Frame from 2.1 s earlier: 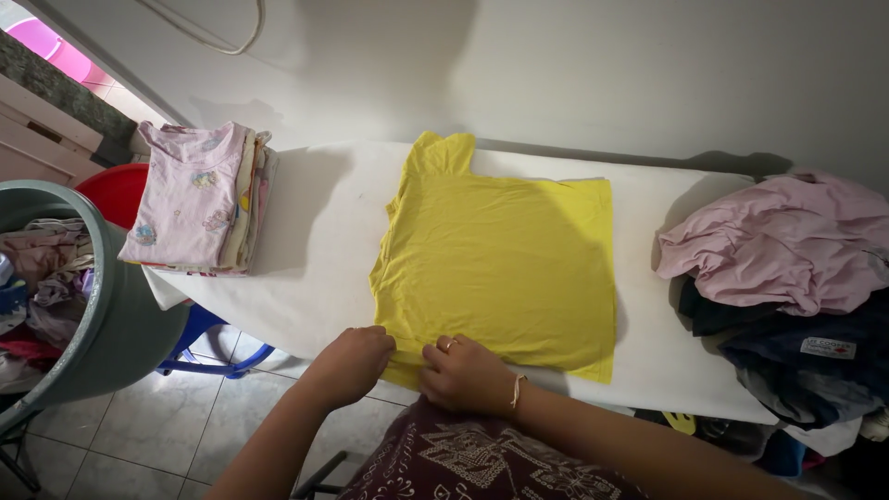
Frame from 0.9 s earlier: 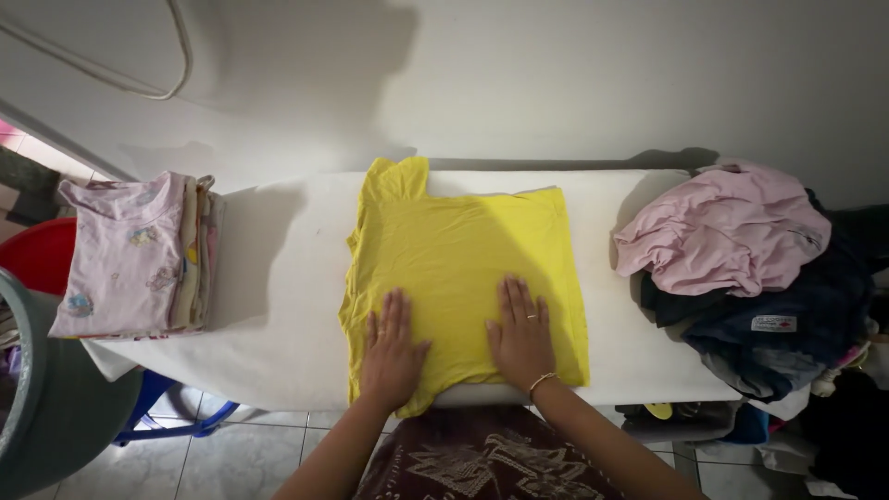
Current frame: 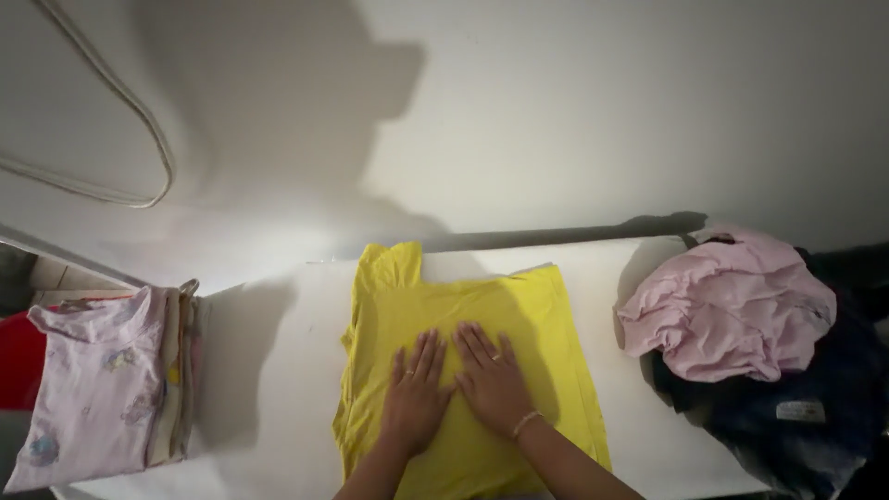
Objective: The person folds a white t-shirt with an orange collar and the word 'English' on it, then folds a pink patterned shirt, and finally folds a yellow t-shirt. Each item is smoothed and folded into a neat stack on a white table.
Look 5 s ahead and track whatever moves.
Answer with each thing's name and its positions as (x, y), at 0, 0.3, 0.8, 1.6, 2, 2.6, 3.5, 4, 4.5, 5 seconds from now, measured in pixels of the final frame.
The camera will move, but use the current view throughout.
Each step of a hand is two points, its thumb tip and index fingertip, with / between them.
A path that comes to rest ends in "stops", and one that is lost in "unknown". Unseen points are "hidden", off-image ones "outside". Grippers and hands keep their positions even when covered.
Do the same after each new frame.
left hand: (448, 391)/(430, 348) (382, 374)/(365, 334) (430, 353)/(412, 309) (337, 356)/(330, 357) (355, 348)/(343, 326) (411, 368)/(397, 330) (430, 470)/(416, 412) outside outside (341, 455)/(356, 472)
right hand: (466, 376)/(467, 334) (549, 344)/(566, 306) (498, 327)/(500, 287) (392, 266)/(400, 254) (390, 286)/(389, 258) (494, 356)/(504, 313) (474, 470)/(473, 414) (588, 490)/(581, 437) (598, 494)/(600, 483) (593, 406)/(591, 406)

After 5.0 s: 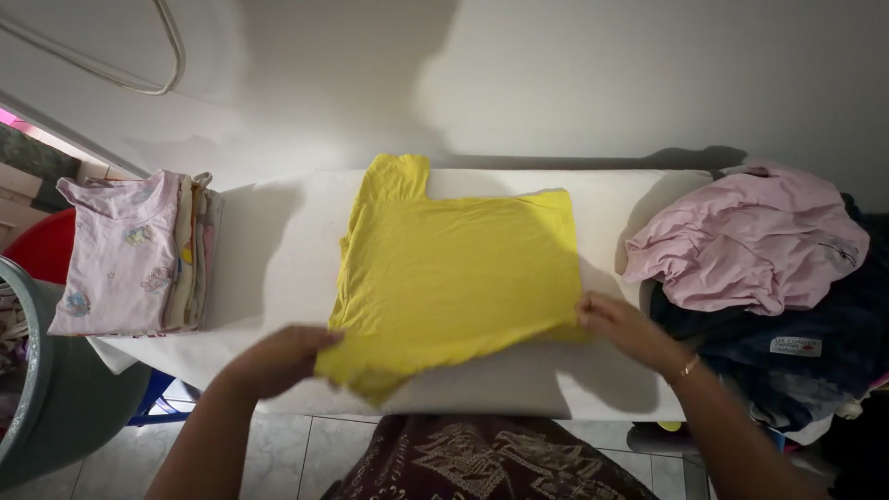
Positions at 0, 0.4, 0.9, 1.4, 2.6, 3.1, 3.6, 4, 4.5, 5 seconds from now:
yellow t-shirt: (458, 285) (457, 263) (458, 267) stops
left hand: (335, 329)/(349, 348) (346, 283)/(341, 285) (356, 315)/(353, 307) (358, 323)/(335, 292) (396, 320)/(367, 275) (389, 306)/(377, 271) (386, 299)/(371, 260) (373, 279)/(373, 267) (327, 272)/(360, 299) (340, 297)/(324, 292)
right hand: (580, 318)/(579, 320) (567, 291)/(580, 272) (567, 301)/(582, 277) (572, 303)/(597, 274) (543, 328)/(544, 287) (398, 266)/(393, 242) (403, 253)/(407, 247) (397, 261)/(399, 238) (401, 307)/(382, 300) (417, 321)/(386, 307)

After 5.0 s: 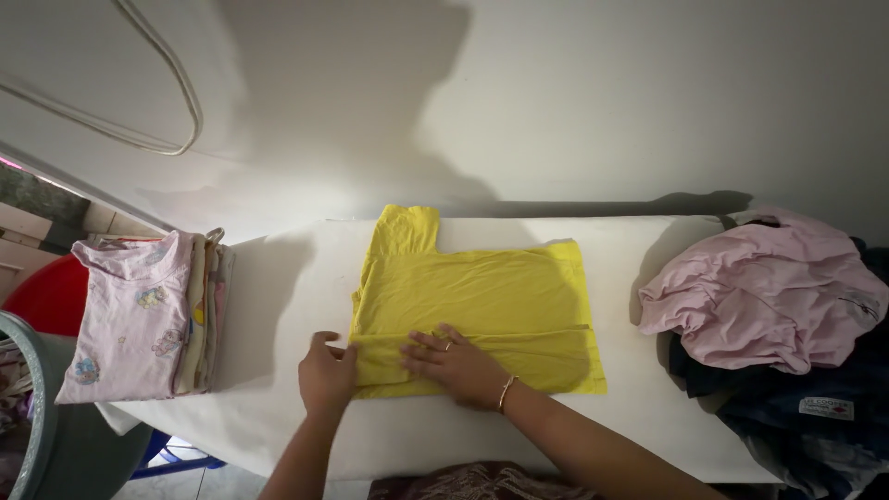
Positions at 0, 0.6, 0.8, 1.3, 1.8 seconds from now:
left hand: (355, 347)/(339, 340) (405, 367)/(390, 327) (425, 346)/(407, 303) (432, 343)/(415, 301) (437, 366)/(427, 319)
right hand: (436, 374)/(404, 360) (442, 377)/(439, 324) (463, 365)/(465, 317) (546, 345)/(560, 300) (489, 385)/(473, 346)

